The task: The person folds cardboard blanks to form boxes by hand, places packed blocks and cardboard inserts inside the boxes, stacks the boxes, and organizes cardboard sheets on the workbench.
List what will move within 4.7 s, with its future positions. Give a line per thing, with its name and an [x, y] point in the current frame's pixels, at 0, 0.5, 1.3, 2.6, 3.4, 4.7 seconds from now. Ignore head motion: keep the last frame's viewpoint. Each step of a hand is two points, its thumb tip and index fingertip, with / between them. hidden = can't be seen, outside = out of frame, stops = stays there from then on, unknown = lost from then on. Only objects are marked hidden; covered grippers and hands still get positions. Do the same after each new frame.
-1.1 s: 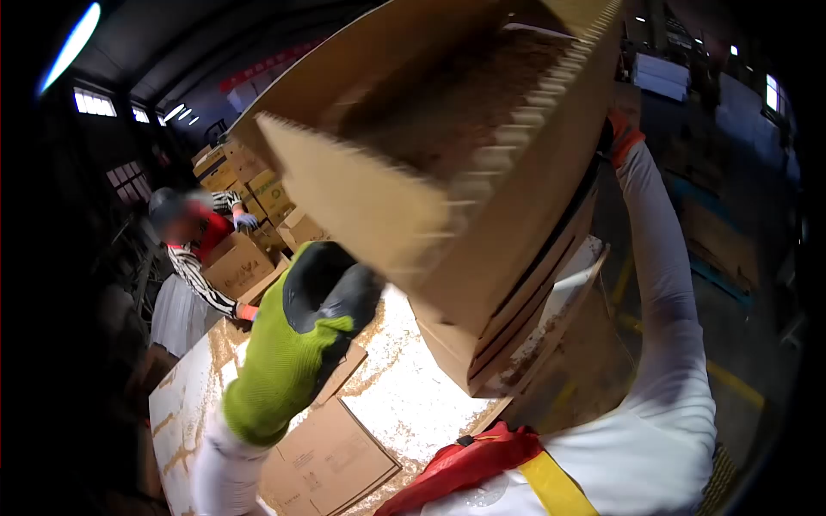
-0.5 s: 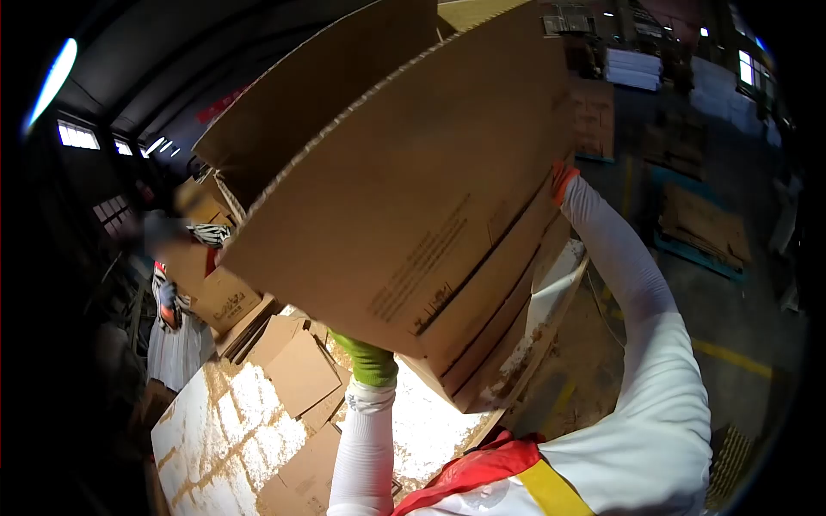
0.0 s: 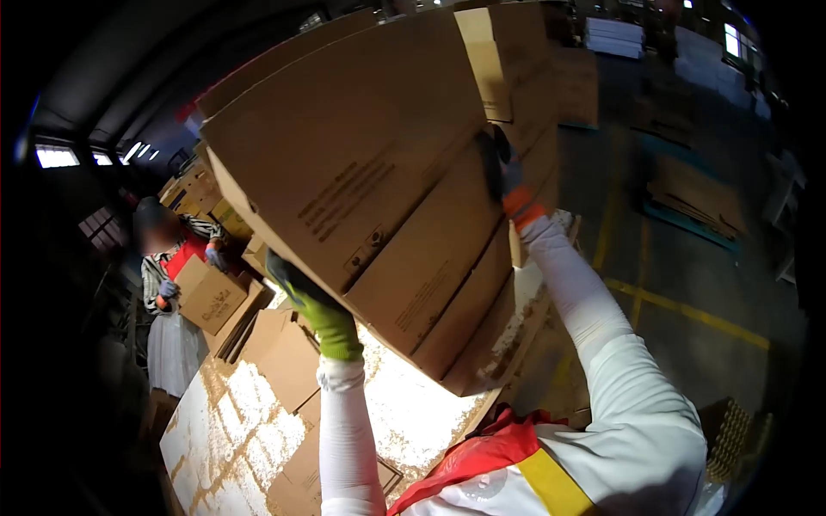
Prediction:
stack of brown cardboard boxes: [407, 219] [431, 187] [359, 183] [383, 186] stops
left hand: [309, 278]/[274, 252] [398, 376]/[438, 357] [363, 277]/[360, 284] [405, 378]/[406, 371] [285, 463]/[281, 459] [271, 382]/[270, 376]
right hand: [482, 148]/[483, 129] [540, 155]/[531, 142] [391, 116]/[392, 111] [538, 201]/[546, 180] [330, 366]/[351, 343] [317, 322]/[308, 322]

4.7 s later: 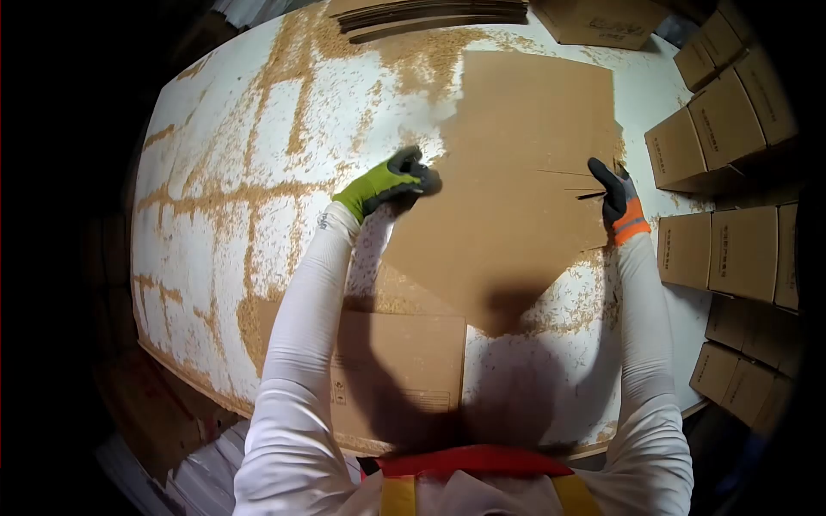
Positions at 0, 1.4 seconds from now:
pile of cardboard insert sheets: [523, 181] [381, 366]
left hand: [426, 176]/[423, 145] [287, 400]/[272, 382]
right hand: [597, 179]/[587, 162] [453, 383]/[472, 364]

